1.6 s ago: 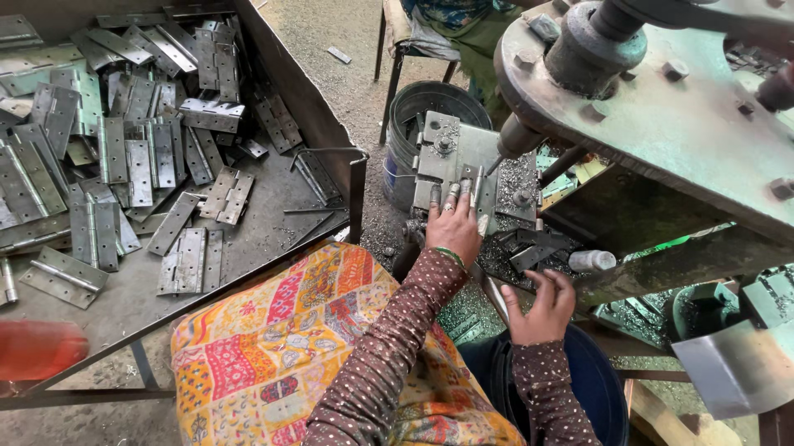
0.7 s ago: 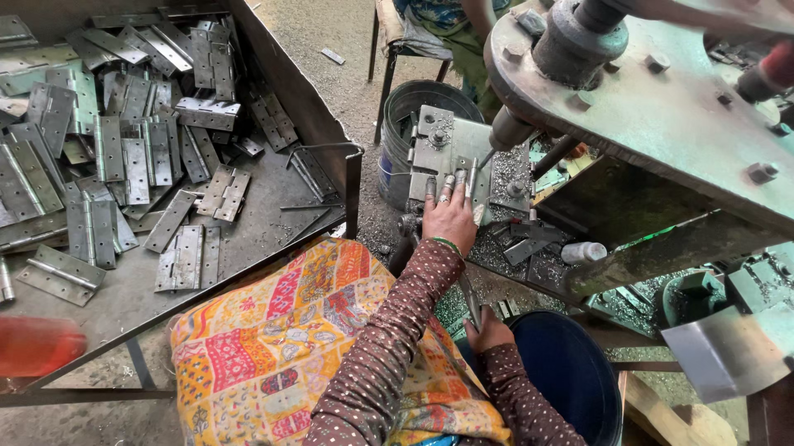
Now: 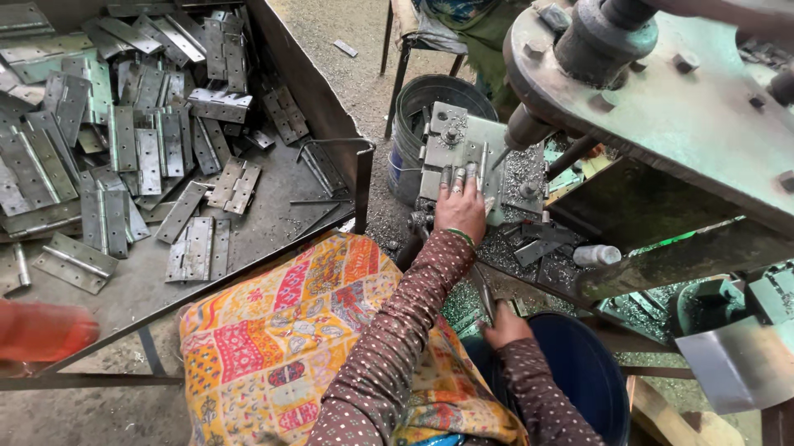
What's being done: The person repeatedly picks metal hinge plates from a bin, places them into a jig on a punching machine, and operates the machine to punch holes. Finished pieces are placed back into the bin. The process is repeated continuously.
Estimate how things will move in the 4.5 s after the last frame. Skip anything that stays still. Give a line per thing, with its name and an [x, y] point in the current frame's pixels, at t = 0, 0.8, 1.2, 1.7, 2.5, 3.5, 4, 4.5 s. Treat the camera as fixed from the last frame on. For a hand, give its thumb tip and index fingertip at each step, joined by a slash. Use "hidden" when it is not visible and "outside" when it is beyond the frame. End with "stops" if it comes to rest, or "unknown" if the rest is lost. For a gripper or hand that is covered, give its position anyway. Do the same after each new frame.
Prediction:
steel hinge: [478, 167] [478, 159] [484, 146] [482, 149] [494, 131] stops
steel hinge: [234, 186] [234, 186] [234, 186] [234, 186] [234, 186] [209, 184] [323, 169] [487, 183]
metal machine lever: [484, 295] [480, 295] [493, 271] [480, 289] [497, 279] [498, 274] [493, 270] [506, 269]
left hand: [475, 196]/[472, 184] [475, 204]/[472, 190] [479, 200]/[476, 190] [481, 193]/[480, 176] [458, 198]/[455, 182] [224, 203]/[208, 194] [320, 192]/[310, 179] [475, 224]/[486, 204]
right hand: [478, 318]/[499, 307] [471, 319]/[488, 308] [482, 302]/[508, 287] [472, 314]/[495, 300] [505, 296]/[521, 293] [514, 269]/[523, 268] [507, 267]/[513, 266] [515, 271]/[521, 271]

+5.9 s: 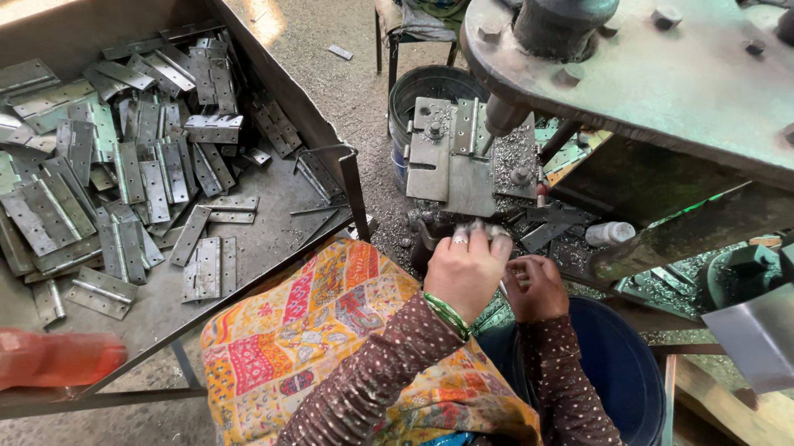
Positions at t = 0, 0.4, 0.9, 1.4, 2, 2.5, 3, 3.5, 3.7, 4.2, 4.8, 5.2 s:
steel hinge: [481, 238] [475, 179] [466, 184] [467, 179] [466, 179] [468, 165] [458, 169] [467, 150] [467, 147] [463, 149] [466, 141] [467, 128]
metal machine lever: [502, 285] [495, 268] [491, 269] [491, 273] [482, 285] [484, 296] [490, 273] [492, 274] [486, 294] [489, 275] [491, 274] [478, 294]
left hand: [491, 254]/[492, 236] [484, 200]/[484, 188] [470, 219]/[473, 201] [466, 214]/[461, 196] [464, 210]/[459, 194] [480, 196]/[462, 180] [449, 257]/[438, 231] [467, 197]/[462, 201] [469, 194]/[460, 194] [463, 194]/[459, 191] [462, 190]/[455, 189] [460, 174]/[458, 175]
right hand: [504, 273]/[510, 267] [507, 273]/[513, 267] [502, 270]/[509, 267] [501, 273]/[509, 270] [479, 311]/[502, 298] [478, 317]/[495, 309] [479, 294]/[508, 293] [481, 294]/[509, 293] [479, 308]/[500, 309] [483, 301]/[510, 298] [482, 299]/[509, 296] [472, 317]/[490, 307]

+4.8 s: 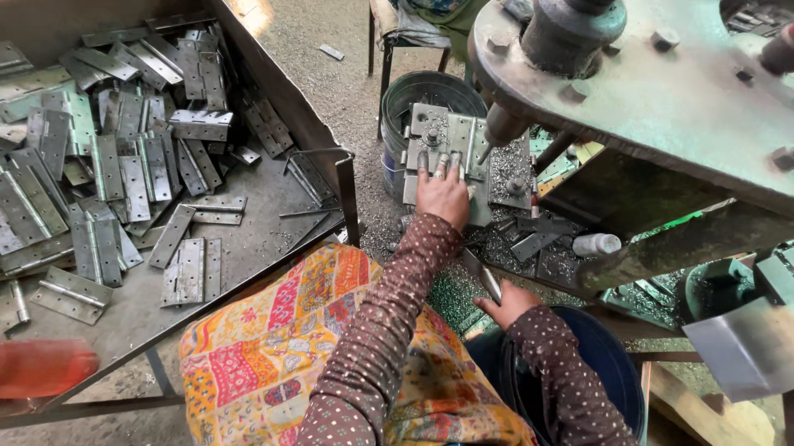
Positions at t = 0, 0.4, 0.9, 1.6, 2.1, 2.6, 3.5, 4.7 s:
steel hinge: [468, 146] [469, 134] [471, 198] [441, 195] [467, 201] [469, 182] [462, 171] [469, 147]
metal machine lever: [486, 279] [472, 298] [489, 280] [490, 278] [490, 281] [487, 277] [480, 286] [487, 281]
left hand: [462, 195]/[454, 194] [460, 179]/[457, 180] [472, 241]/[463, 227] [486, 182]/[479, 179] [465, 226]/[458, 202] [467, 206]/[461, 194] [461, 196]/[456, 187] [459, 197]/[455, 197]
right hand: [477, 304]/[503, 301] [466, 321]/[484, 312] [497, 281]/[515, 270] [501, 283]/[522, 269] [499, 283]/[518, 270] [490, 289]/[514, 270] [474, 313]/[494, 303] [478, 312]/[506, 299]

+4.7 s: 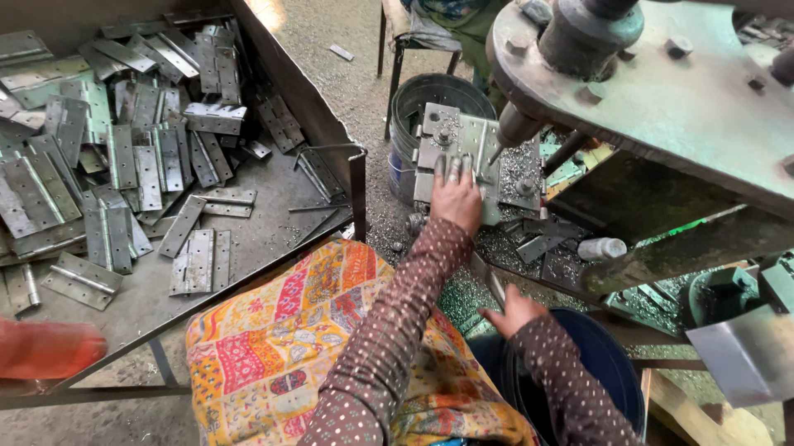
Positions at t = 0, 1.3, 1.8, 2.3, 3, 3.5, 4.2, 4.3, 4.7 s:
steel hinge: [479, 149] [484, 132] stops
steel hinge: [191, 261] [187, 270] [186, 269] [220, 266] [285, 240] [282, 233] [293, 223] [289, 221] [410, 207]
steel hinge: [220, 260] [220, 260] [231, 253] [251, 234] [260, 223] stops
metal machine lever: [491, 282] [500, 252] [501, 254] [504, 258] [496, 260] [492, 258] [491, 260] [491, 261] [501, 274]
left hand: [468, 197]/[463, 197] [199, 273]/[183, 265] [210, 264]/[193, 264] [234, 250]/[198, 234] [288, 237]/[268, 225] [299, 232]/[269, 218] [292, 223]/[280, 216] [288, 223]/[275, 212] [414, 225]/[412, 216]
right hand: [482, 313]/[510, 301] [526, 276]/[542, 272] [524, 273]/[538, 270] [523, 281]/[539, 275] [515, 286]/[534, 278] [509, 281]/[527, 273] [502, 282]/[518, 276] [501, 283]/[516, 275] [502, 289]/[518, 281]

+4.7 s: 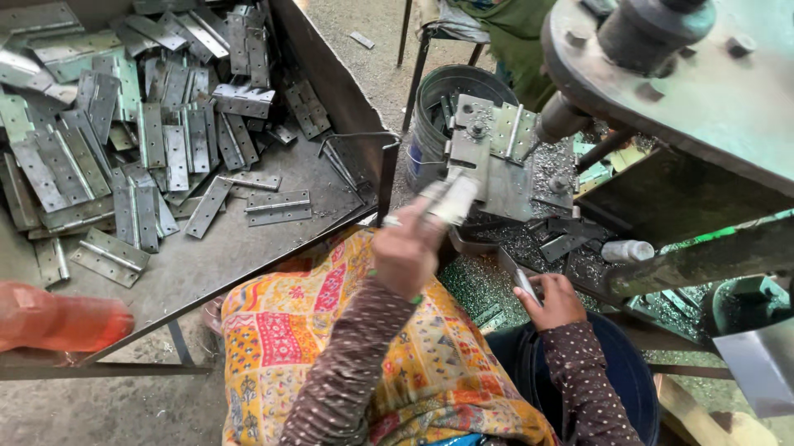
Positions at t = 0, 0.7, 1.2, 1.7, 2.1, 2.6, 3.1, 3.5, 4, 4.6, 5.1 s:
steel hinge: [447, 201] [506, 181] [505, 182] [503, 181] [503, 168] [503, 166] [502, 152] [508, 134] [511, 139] [541, 211] [484, 162]
metal machine lever: [517, 275] [515, 281] [509, 280] [496, 299] [509, 287] [510, 278] [495, 296] [504, 283] [516, 273] stops
left hand: [438, 220]/[437, 211] [502, 215]/[500, 199] [499, 216]/[496, 203] [492, 217]/[489, 208] [498, 199]/[494, 190] [496, 202]/[493, 194] [494, 192]/[495, 180] [501, 173]/[495, 171] [502, 182]/[500, 177] [533, 210]/[525, 205] [475, 183]/[470, 173]
right hand: [518, 291]/[534, 283] [512, 298]/[530, 284] [496, 306]/[525, 291] [487, 322]/[506, 314] [501, 310]/[522, 301] [500, 306]/[524, 296] [491, 321]/[509, 312] [499, 311]/[521, 307] [521, 290]/[538, 283] [534, 276]/[555, 261] [535, 281]/[549, 270]

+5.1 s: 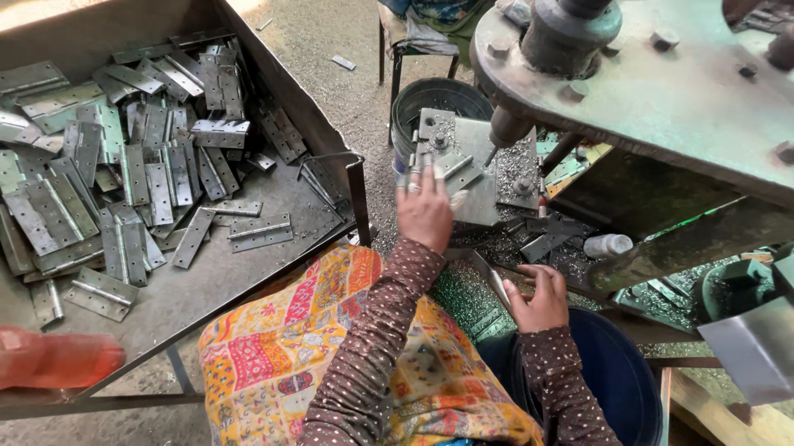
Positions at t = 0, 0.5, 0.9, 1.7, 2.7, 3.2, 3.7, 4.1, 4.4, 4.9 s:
steel hinge: [449, 172] [473, 189] [473, 189] [473, 168] [472, 150] [481, 141] stops
steel hinge: [261, 232] [261, 232] [261, 232] [261, 232] [261, 232] [261, 232] [255, 237] [265, 247] [262, 251] [251, 246]
metal machine lever: [495, 281] [492, 282] [483, 304] [486, 296] [493, 289] [500, 292] [494, 277] [500, 272] stops
left hand: [440, 194]/[434, 185] [470, 225]/[465, 211] [472, 217]/[463, 210] [467, 207]/[463, 204] [467, 190]/[465, 189] [433, 205]/[434, 189] [250, 248]/[240, 238] [268, 255]/[264, 244] [262, 230]/[250, 214] [243, 230]/[232, 220]
right hand: [507, 286]/[522, 273] [504, 286]/[517, 272] [476, 322]/[493, 307] [479, 322]/[499, 315] [487, 313]/[513, 311] [498, 310]/[523, 301] [509, 288]/[523, 279] [519, 285]/[534, 279] [516, 284]/[529, 278] [512, 279]/[525, 274]

